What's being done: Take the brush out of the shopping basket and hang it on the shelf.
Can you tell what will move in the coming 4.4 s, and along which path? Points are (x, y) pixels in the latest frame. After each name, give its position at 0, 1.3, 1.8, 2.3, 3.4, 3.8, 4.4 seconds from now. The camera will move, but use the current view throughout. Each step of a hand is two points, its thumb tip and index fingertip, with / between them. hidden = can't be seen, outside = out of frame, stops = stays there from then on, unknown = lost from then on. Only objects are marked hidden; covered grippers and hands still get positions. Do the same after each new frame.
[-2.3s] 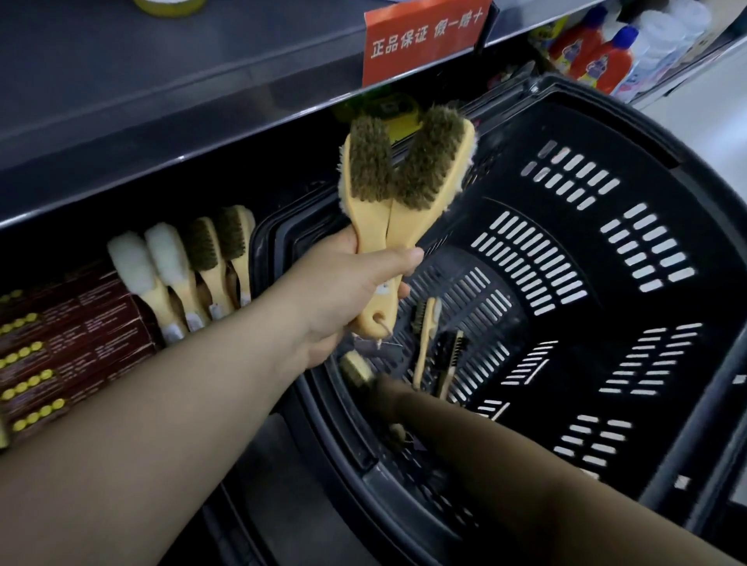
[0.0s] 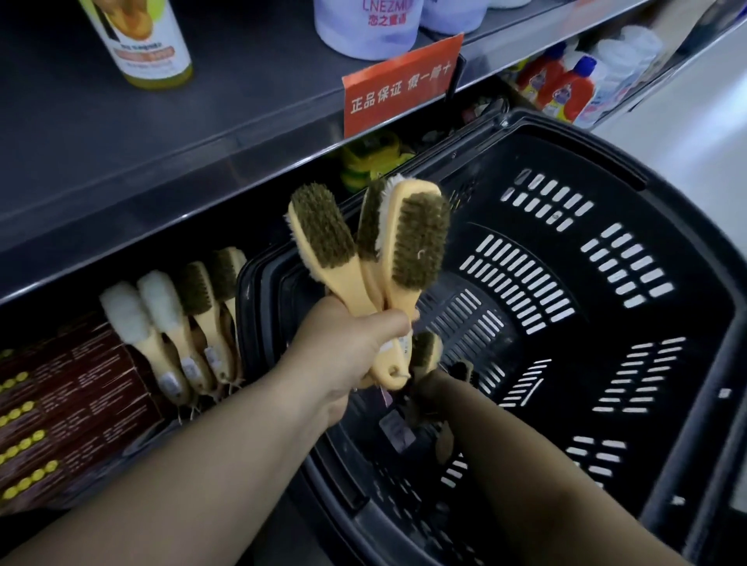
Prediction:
bunch of wooden shoe brushes: (348, 266) (379, 280) (402, 290) (420, 276) (462, 256) (457, 294) (74, 421)
wooden brush with olive and white bristles: (409, 266) (417, 271) (438, 288) (454, 274) (502, 248) (490, 260) (101, 375)
wooden brush with olive bristles: (425, 359) (459, 276) (475, 298) (491, 284) (538, 258) (546, 245) (175, 334)
slim wooden brush with black bristles: (453, 408) (453, 408) (434, 412) (424, 414) (503, 328) (553, 337) (236, 383)
left hand: (405, 320)/(411, 307) (431, 358)/(426, 331) (447, 361)/(443, 336) (459, 350)/(454, 327) (505, 322)/(499, 305) (527, 353)/(519, 336) (189, 446)/(197, 418)
right hand: (411, 390)/(404, 389) (464, 344)/(439, 315) unknown

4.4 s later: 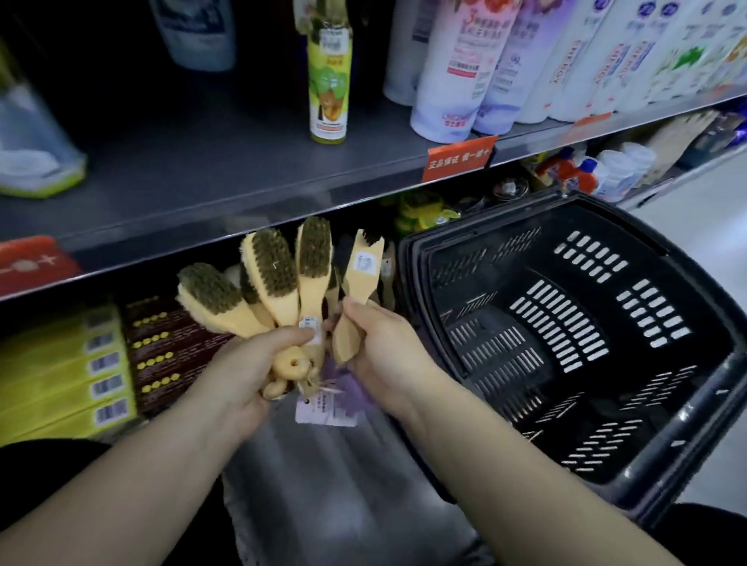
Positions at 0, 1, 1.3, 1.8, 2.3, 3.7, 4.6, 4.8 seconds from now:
bunch of wooden shoe brushes: (257, 306) (226, 305) (235, 309) (258, 301) (264, 299) (281, 294) (329, 258) (327, 269)
wooden brush with olive and white bristles: (275, 284) (243, 286) (253, 292) (276, 282) (282, 282) (319, 284) (378, 269) (382, 270)
wooden brush with olive bristles: (313, 272) (273, 280) (283, 283) (304, 275) (309, 276) (364, 266) stops
slim wooden brush with black bristles: (358, 289) (339, 283) (360, 283) (334, 280) (339, 278) (350, 274) stops
left hand: (316, 332)/(311, 328) (276, 317)/(262, 314) (284, 323)/(273, 322) (306, 317)/(298, 324) (313, 313)/(301, 318) (332, 307)/(322, 309) (347, 268)/(340, 280) (342, 283)/(350, 287)
right hand: (341, 301)/(324, 310) (335, 316)/(342, 309) (360, 316)/(362, 310) (339, 306)/(342, 299) (344, 301)/(348, 294) (336, 295)/(324, 306) (380, 286)/(377, 280) (378, 288)/(379, 284)

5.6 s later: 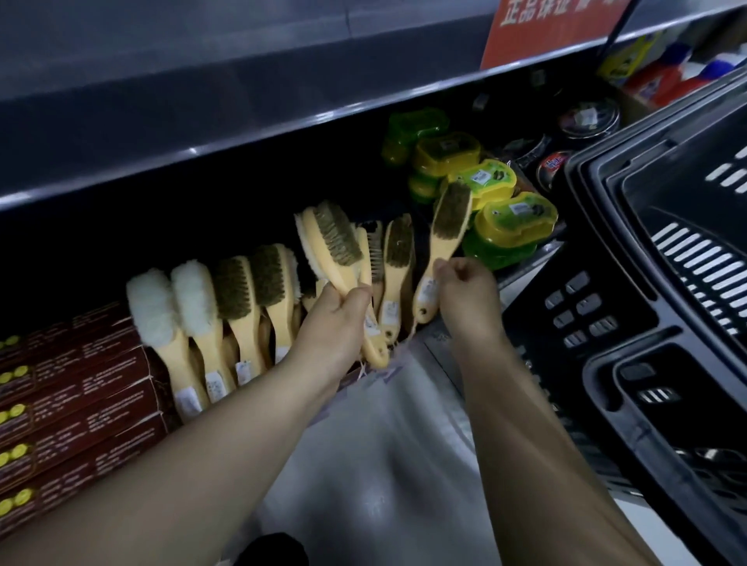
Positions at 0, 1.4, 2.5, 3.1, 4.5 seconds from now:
bunch of wooden shoe brushes: (344, 266) (371, 265) (359, 284) (366, 267) (360, 278)
wooden brush with olive and white bristles: (444, 245) (426, 249) stops
left hand: (363, 280)/(372, 283) (384, 284)/(390, 283) (368, 243)/(356, 213) (340, 268)/(338, 214) (259, 337)/(268, 292)
right hand: (440, 255)/(437, 272) (394, 273)/(385, 286) (391, 297)/(383, 302) (374, 290)/(373, 294) (321, 318)/(345, 286)

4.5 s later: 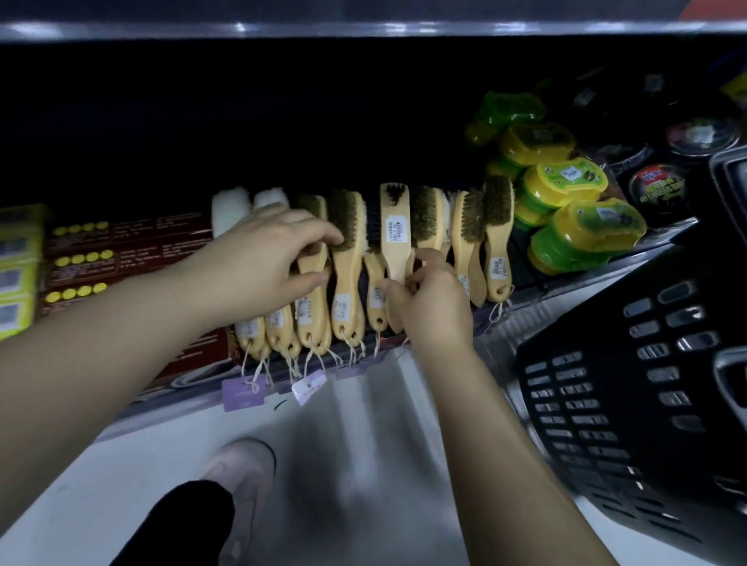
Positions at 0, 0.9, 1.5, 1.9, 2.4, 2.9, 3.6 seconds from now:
left hand: (330, 274)/(345, 234) (82, 393)/(84, 305) outside outside outside outside unknown
right hand: (384, 275)/(412, 250) (167, 338)/(191, 289) outside outside outside outside outside

